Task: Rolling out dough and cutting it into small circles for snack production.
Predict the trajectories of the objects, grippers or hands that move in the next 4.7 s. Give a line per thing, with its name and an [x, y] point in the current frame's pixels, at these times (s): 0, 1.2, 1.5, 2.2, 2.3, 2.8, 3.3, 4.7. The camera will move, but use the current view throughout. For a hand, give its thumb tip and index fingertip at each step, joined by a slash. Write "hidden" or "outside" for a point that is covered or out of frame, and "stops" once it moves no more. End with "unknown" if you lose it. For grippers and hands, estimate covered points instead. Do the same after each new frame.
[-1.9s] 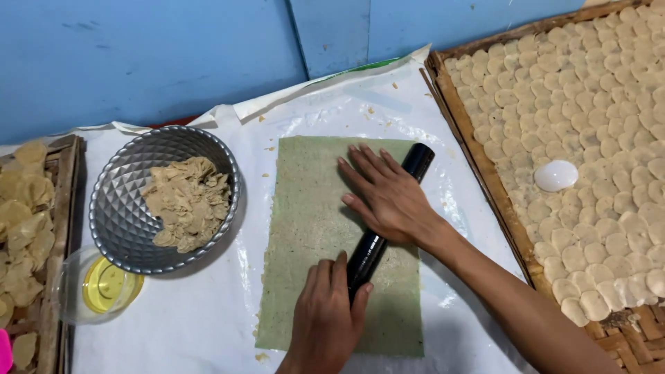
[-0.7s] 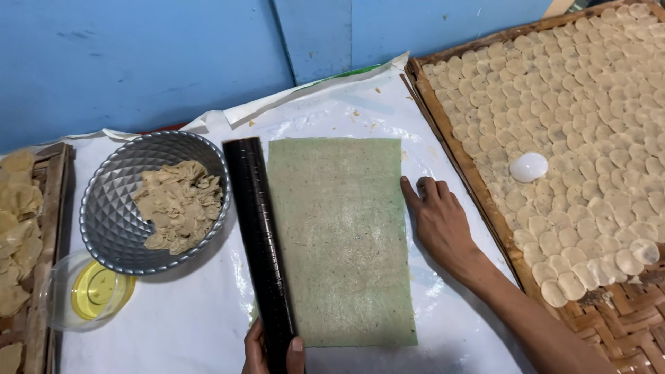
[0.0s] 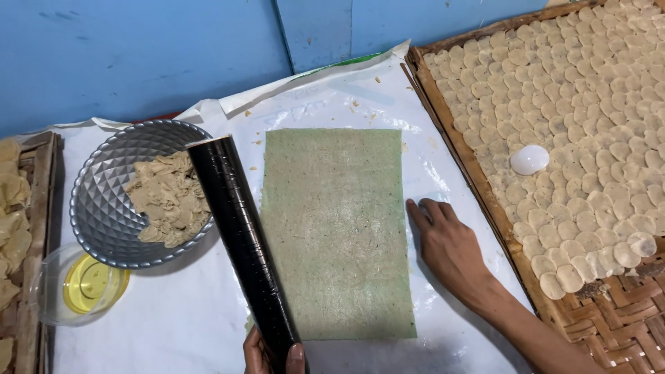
black rolling pin: [250, 255] [261, 253] [265, 255] [356, 201] [360, 202] [355, 196] [362, 245] [228, 238]
small white round cutter: [529, 159] [529, 159] [529, 159] [529, 159] [529, 159] [529, 159] [529, 159] [518, 168]
left hand: [295, 347]/[267, 318] [302, 343]/[278, 317] [306, 344]/[280, 318] [335, 240]/[313, 210] [335, 227]/[324, 197] [334, 215]/[332, 179] [355, 270]/[341, 238] [284, 188]/[266, 167]
right hand: [424, 223]/[413, 198] [411, 177]/[411, 174] [402, 194]/[404, 189] [433, 199]/[424, 184] [452, 182]/[447, 169] [400, 171]/[406, 140] [432, 275]/[433, 246] [517, 177]/[521, 150]

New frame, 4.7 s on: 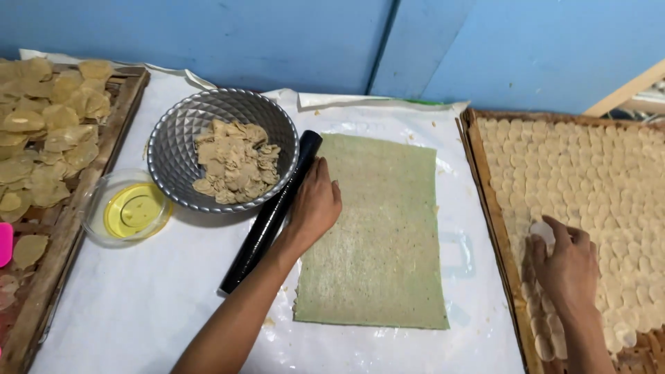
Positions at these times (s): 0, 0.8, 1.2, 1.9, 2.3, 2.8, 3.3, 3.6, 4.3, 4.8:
black rolling pin: [272, 212] [292, 186] stops
small white round cutter: [541, 234] [396, 161] [378, 208] [355, 206] [354, 203] [394, 212] [381, 206] [379, 207] [413, 215] [404, 209]
greenish rectangular dough sheet: [372, 229] [386, 257] [413, 296] [419, 297] stops
left hand: [333, 185]/[322, 162] [332, 165]/[331, 145] [332, 207]/[347, 196] [337, 205]/[346, 199] [336, 205]/[346, 198] [338, 208]/[351, 202] stops
right hand: [538, 241]/[546, 220] [394, 157]/[400, 148] [372, 216]/[384, 191] [354, 214]/[370, 203] [354, 211]/[366, 204] [392, 224]/[402, 202] [376, 214]/[391, 203] [373, 214]/[389, 206] [409, 223]/[419, 205] [397, 214]/[413, 211]

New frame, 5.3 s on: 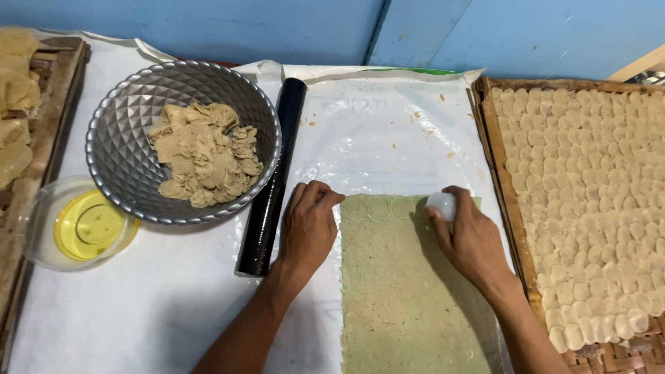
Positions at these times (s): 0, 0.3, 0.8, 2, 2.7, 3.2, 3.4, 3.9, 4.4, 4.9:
small white round cutter: [441, 207] [428, 210] [423, 206] [448, 211] [490, 219] [470, 210] [469, 213] [397, 240] [350, 229] [348, 230]
right hand: [432, 211]/[446, 196] [424, 215]/[434, 198] [415, 212]/[432, 208] [438, 214]/[455, 210] [482, 227]/[495, 211] [464, 211]/[478, 210] [465, 215]/[479, 213] [393, 252]/[403, 227] [340, 235]/[365, 223] [338, 237]/[362, 220]

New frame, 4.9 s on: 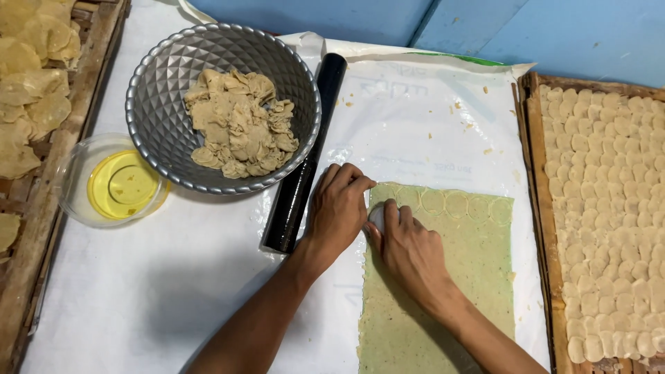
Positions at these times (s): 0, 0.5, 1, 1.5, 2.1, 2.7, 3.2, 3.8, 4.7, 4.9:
small white round cutter: [378, 217] [412, 229] [404, 223] [423, 223] [432, 226] [431, 225] [470, 237] [457, 235] [491, 246] [484, 241]
right hand: [367, 223]/[393, 209] [406, 237]/[422, 219] [396, 229]/[414, 213] [416, 230]/[428, 218] [426, 230]/[442, 217] [424, 233]/[440, 219] [463, 245]/[478, 226] [452, 240]/[466, 226] [485, 252]/[498, 237] [477, 244]/[494, 238]

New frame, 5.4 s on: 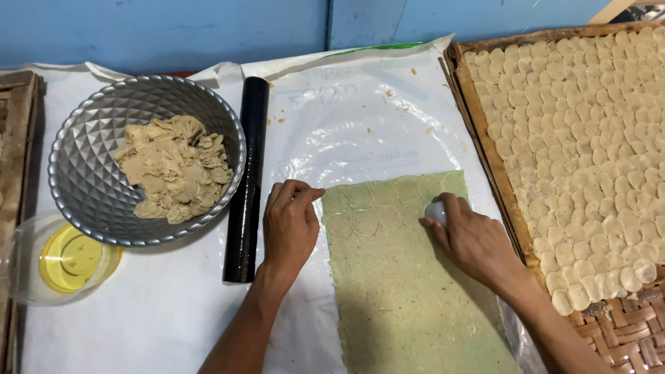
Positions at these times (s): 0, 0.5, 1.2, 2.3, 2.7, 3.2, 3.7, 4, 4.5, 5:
small white round cutter: [436, 213] [468, 213] [488, 201] [377, 200] [331, 216] [332, 214] [367, 209] [359, 211] [357, 206] [396, 204]
greenish rectangular dough sheet: [409, 280] [409, 280] [409, 280] [405, 241] stops
left hand: [305, 201]/[323, 196] [305, 203]/[324, 195] [306, 207]/[322, 196] [296, 195]/[303, 172] [297, 195]/[302, 174] [298, 193]/[306, 170] stops
right hand: [430, 218]/[441, 208] [462, 222]/[473, 205] [483, 198]/[490, 207] [369, 207]/[382, 188] [320, 224]/[340, 201] [327, 223]/[344, 208] [361, 220]/[376, 197] [350, 220]/[366, 194] [349, 212]/[367, 196] [391, 210]/[403, 195]

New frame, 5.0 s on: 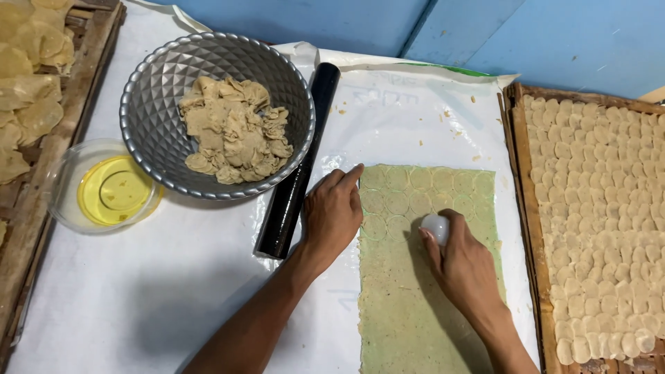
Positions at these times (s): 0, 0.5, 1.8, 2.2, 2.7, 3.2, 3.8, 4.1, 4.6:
small white round cutter: [434, 229] [421, 223] [446, 229] [445, 226] [487, 232] [470, 235] [472, 236] [510, 253] [492, 239]
right hand: [429, 233]/[442, 222] [411, 227]/[430, 219] [437, 232]/[457, 221] [436, 227]/[453, 223] [480, 232]/[495, 226] [463, 234]/[481, 232] [462, 237]/[478, 233] [503, 256]/[519, 245] [484, 239]/[505, 239]

